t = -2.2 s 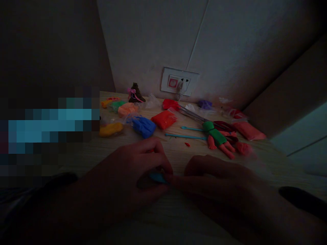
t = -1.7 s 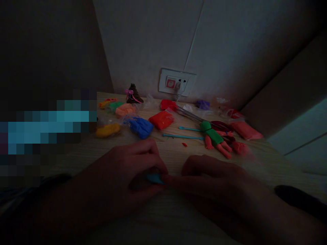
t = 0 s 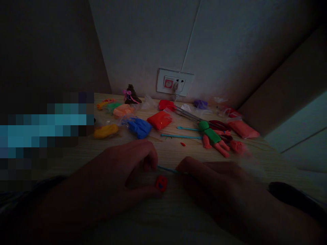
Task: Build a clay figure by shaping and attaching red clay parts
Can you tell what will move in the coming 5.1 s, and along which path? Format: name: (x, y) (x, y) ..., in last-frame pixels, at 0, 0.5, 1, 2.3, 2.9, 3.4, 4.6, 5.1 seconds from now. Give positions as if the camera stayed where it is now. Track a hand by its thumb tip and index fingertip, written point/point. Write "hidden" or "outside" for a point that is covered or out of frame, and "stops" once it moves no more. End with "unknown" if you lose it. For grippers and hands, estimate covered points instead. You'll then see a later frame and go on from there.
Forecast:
teal plastic clay knife: (178, 173) (177, 169) (180, 173) (181, 168) (179, 162) (180, 162) (179, 167) (178, 171)
red clay block with blue spot: (161, 183) (162, 184) (163, 188) (163, 188) (163, 190) (163, 186) (162, 189) (163, 186)
left hand: (156, 183)/(146, 177) (159, 183)/(155, 174) (157, 189)/(156, 188) (158, 179)/(153, 189) (153, 206)/(166, 188) (154, 183)/(160, 192) (156, 182)/(171, 194) (160, 188)/(159, 186)
right hand: (193, 184)/(181, 196) (191, 179)/(191, 195) (193, 180)/(194, 201) (192, 172)/(196, 191) (187, 165)/(192, 177) (187, 168)/(191, 179) (187, 182)/(188, 187) (187, 194)/(188, 203)

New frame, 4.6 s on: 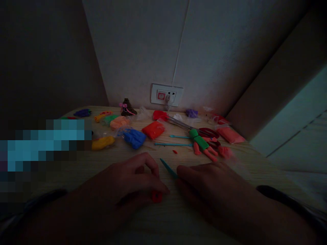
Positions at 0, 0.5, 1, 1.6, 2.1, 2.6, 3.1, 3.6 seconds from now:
teal plastic clay knife: (174, 174) (173, 178) (168, 184) (165, 190) (173, 174) (171, 171) (173, 165) (173, 171)
red clay block with blue spot: (156, 196) (157, 193) (158, 196) (161, 208) (160, 194) (157, 188) (154, 192) (157, 193)
left hand: (151, 190)/(164, 201) (155, 196)/(154, 194) (154, 189)/(142, 187) (154, 206)/(142, 194) (154, 190)/(167, 200) (153, 185)/(149, 183) (146, 196)/(148, 187) (153, 194)/(163, 185)
right hand: (182, 189)/(183, 194) (182, 201)/(183, 210) (181, 206)/(177, 214) (180, 210)/(176, 216) (179, 190)/(184, 202) (186, 197)/(185, 203) (178, 173)/(184, 184) (177, 180)/(185, 193)

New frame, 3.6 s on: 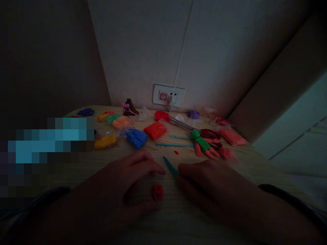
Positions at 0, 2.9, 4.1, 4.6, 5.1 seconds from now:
teal plastic clay knife: (174, 171) (181, 184) stops
red clay block with blue spot: (158, 193) (152, 177) (156, 180) (157, 182) (157, 183)
green and pink clay figure: (203, 144) (203, 144) (162, 178) stops
left hand: (154, 194)/(164, 185) (141, 174)/(152, 175) (153, 173)/(160, 175) (157, 174)/(161, 180) (153, 175)/(158, 181)
right hand: (178, 180)/(186, 194) (179, 198)/(182, 204) (162, 175)/(167, 192) (161, 172)/(166, 192) (162, 173)/(169, 194)

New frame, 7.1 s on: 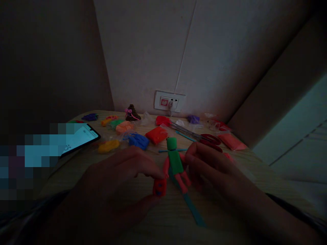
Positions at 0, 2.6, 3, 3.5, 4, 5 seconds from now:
red clay block with blue spot: (159, 188) (157, 201) (159, 201) (158, 201) (158, 199) (155, 195)
green and pink clay figure: (175, 163) (190, 139) (186, 135) (185, 133) (186, 130) (184, 133)
left hand: (155, 182)/(161, 182) (152, 198)/(159, 194) (157, 201)/(160, 196) (149, 198)/(161, 202) (152, 199)/(163, 205) (150, 197)/(159, 180)
right hand: (173, 155)/(187, 171) (201, 144)/(194, 147) (195, 139)/(189, 144) (198, 139)/(186, 140) (192, 139)/(186, 139) (188, 171)/(181, 186)

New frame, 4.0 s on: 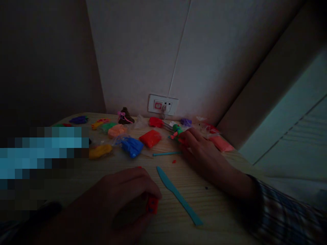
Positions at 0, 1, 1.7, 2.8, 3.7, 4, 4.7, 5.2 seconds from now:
tiny red clay piece: hidden hidden (138, 170) (155, 184) (158, 188) (158, 190) (160, 187) (161, 184)
left hand: (146, 205)/(157, 210) (144, 203)/(153, 185) (133, 165)/(135, 174) unknown
right hand: (185, 142)/(179, 142) (182, 174)/(175, 190) (182, 180)/(166, 184) (166, 181)/(165, 205) (167, 182)/(162, 205) (164, 185)/(161, 204) (162, 187)/(162, 209) (170, 174)/(161, 193)

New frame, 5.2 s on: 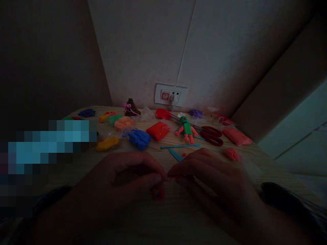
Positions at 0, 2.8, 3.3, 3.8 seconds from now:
tiny red clay piece: (171, 178) hidden (169, 166) hidden
right hand: (180, 168)/(171, 188) (174, 159)/(169, 170) (179, 162)/(168, 171) (170, 174)/(167, 179)

